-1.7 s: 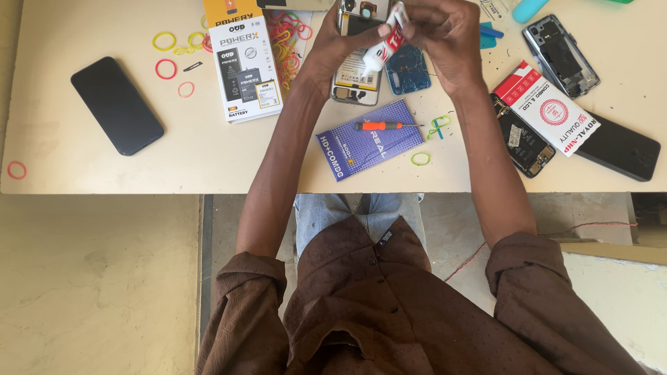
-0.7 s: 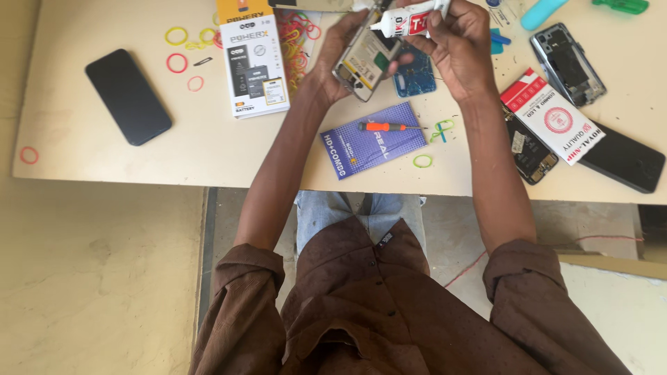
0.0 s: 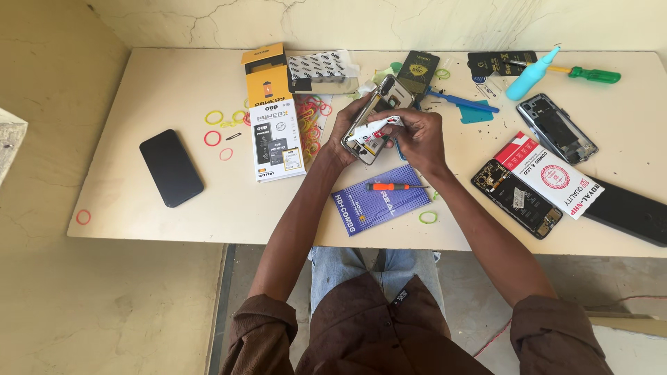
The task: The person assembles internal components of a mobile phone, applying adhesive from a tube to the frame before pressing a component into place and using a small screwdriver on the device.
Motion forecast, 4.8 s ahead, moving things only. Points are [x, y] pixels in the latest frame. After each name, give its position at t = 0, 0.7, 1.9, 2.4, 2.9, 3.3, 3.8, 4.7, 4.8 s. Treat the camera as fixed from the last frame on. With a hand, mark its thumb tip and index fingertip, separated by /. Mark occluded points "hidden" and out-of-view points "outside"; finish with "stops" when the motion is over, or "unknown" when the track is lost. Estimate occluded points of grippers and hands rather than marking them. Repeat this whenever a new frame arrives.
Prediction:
white and red glue tube: [373, 128] [375, 125] [374, 127] [374, 126] [374, 126] [374, 125] [376, 125] [384, 119] [385, 118]
right hand: [384, 125]/[375, 117] [390, 122]/[378, 115] [392, 123]/[377, 115] [396, 124]/[379, 115] [398, 124]/[379, 114] [398, 124]/[379, 113] [399, 123]/[378, 112] [406, 119]/[387, 109] [407, 118]/[388, 107]

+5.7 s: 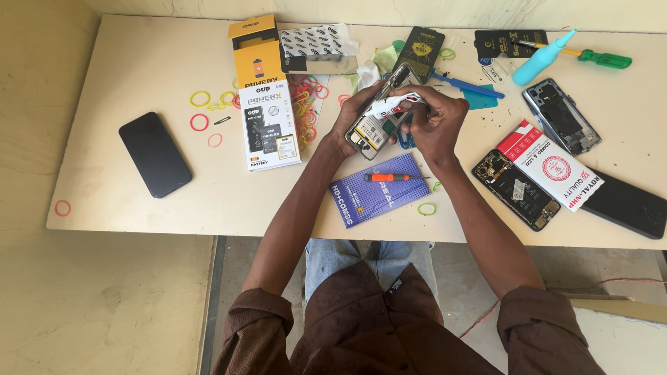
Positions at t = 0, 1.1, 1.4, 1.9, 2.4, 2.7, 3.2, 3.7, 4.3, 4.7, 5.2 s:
white and red glue tube: [393, 105] [403, 97] [408, 95] [415, 90] [421, 85] [423, 83] [434, 78] [443, 73] [448, 72] stops
right hand: [417, 106]/[398, 93] [428, 100]/[411, 82] [433, 99]/[414, 80] [437, 93]/[422, 75] [444, 88]/[430, 71] [446, 87]/[433, 68] [454, 81]/[441, 63] [465, 79]/[453, 57] [461, 70]/[459, 55] stops

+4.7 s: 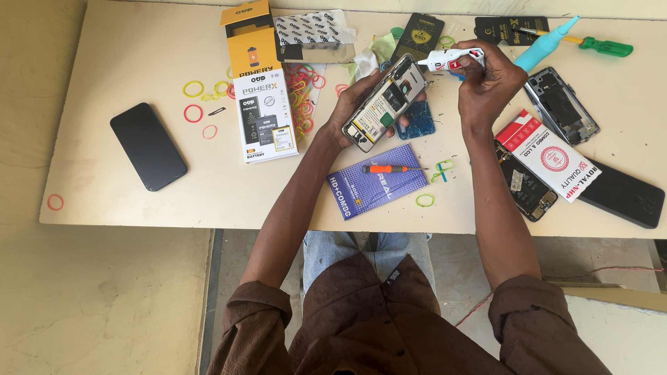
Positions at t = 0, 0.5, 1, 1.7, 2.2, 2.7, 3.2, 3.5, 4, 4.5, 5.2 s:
open smartphone with exposed battery: [384, 103] [381, 98] [379, 96] [376, 94] [374, 92] [372, 91] [370, 90] stops
white and red glue tube: [451, 59] [452, 60] [451, 60] [452, 62] [451, 61] [444, 64] [440, 67] [438, 69] [432, 72] [430, 76] [424, 79]
left hand: [374, 69]/[410, 71] [369, 64]/[408, 64] [363, 62]/[404, 63] [356, 59]/[400, 58] [351, 57]/[396, 55] [347, 56]/[393, 53] [341, 55]/[392, 54] [338, 54]/[389, 51] [335, 53]/[385, 48] [329, 53]/[379, 45] [325, 52]/[376, 44]
right hand: [463, 56]/[461, 42] [466, 59]/[461, 42] [465, 58]/[460, 44] [465, 58]/[460, 45] [466, 60]/[461, 45] [459, 62]/[452, 50] [457, 66]/[447, 52] [456, 71]/[445, 55] [452, 74]/[440, 57] [449, 75]/[438, 60] [446, 78]/[434, 62]

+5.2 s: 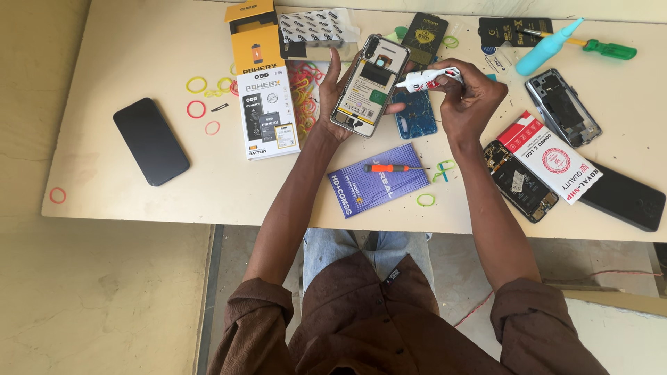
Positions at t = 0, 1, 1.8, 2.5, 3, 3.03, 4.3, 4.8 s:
open smartphone with exposed battery: [370, 85] [366, 84] [365, 83] [360, 81] stops
white and red glue tube: [428, 79] [419, 86] [413, 91] [409, 95] [408, 98] [408, 98] [400, 102] [397, 104]
left hand: [329, 50]/[381, 43] [322, 49]/[382, 42] [319, 50]/[378, 42] [315, 48]/[381, 45] stops
right hand: [451, 79]/[438, 63] [441, 84]/[427, 71] [437, 88]/[420, 74] [432, 90]/[415, 77] [431, 93]/[413, 78] [431, 94]/[412, 78] [428, 98]/[407, 87] [422, 100]/[404, 88]

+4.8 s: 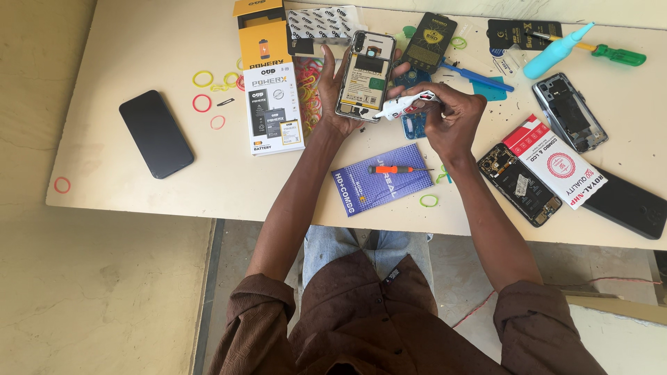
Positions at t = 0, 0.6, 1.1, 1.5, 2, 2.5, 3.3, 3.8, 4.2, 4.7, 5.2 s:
open smartphone with exposed battery: [366, 76] [371, 80] [379, 86] [386, 89] [390, 92] [393, 95] [384, 87] [364, 74] [358, 72] [352, 74] [363, 75]
white and red glue tube: [404, 104] [398, 107] [395, 109] [394, 111] [393, 111] [395, 107] [462, 56] [490, 58] [489, 83] [487, 111] [487, 111]
blue patterned phone back cover: [416, 110] [416, 110] [416, 110] [416, 110] [416, 110] [416, 110] [416, 110] [416, 110] [416, 110] [428, 97] [410, 64]
left hand: [320, 49]/[383, 41] [329, 52]/[383, 41] [339, 52]/[388, 44] [347, 55]/[390, 46] [353, 56]/[393, 50] [357, 57]/[395, 52] [345, 55]/[389, 43] [323, 53]/[369, 36] [315, 50]/[362, 34] [312, 52]/[351, 32] [328, 49]/[353, 23]
right hand: [430, 101]/[412, 88] [425, 105]/[404, 90] [423, 105]/[401, 93] [420, 107]/[399, 97] [421, 107]/[398, 96] [421, 106]/[400, 94] [470, 65]/[467, 32] [468, 63]/[481, 55] [461, 99]/[471, 74] [412, 117]/[431, 82] [393, 96]/[405, 60]

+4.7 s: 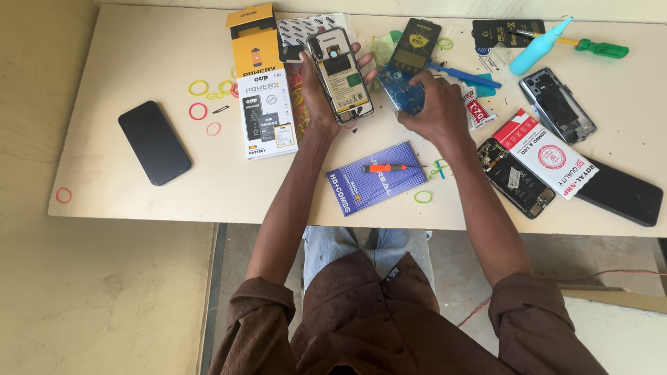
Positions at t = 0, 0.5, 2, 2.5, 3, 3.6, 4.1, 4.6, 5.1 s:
open smartphone with exposed battery: [340, 75] [350, 75] [356, 78] [356, 78] [357, 78] [364, 84] stops
blue patterned phone back cover: [404, 90] [379, 57] [352, 71] [353, 71] [353, 71] [359, 77] [357, 75] stops
left hand: [300, 56]/[337, 36] [315, 52]/[337, 26] [318, 57]/[341, 28] [317, 57]/[343, 28] [319, 57]/[344, 28] [328, 57]/[357, 29] [327, 57]/[356, 27] stops
right hand: [400, 114]/[416, 80] [378, 94]/[388, 58] [353, 111]/[362, 74] [351, 109]/[363, 72] [352, 109]/[365, 73] [350, 99]/[366, 64] [350, 99]/[363, 58] [354, 110]/[370, 66] [366, 104]/[375, 65]

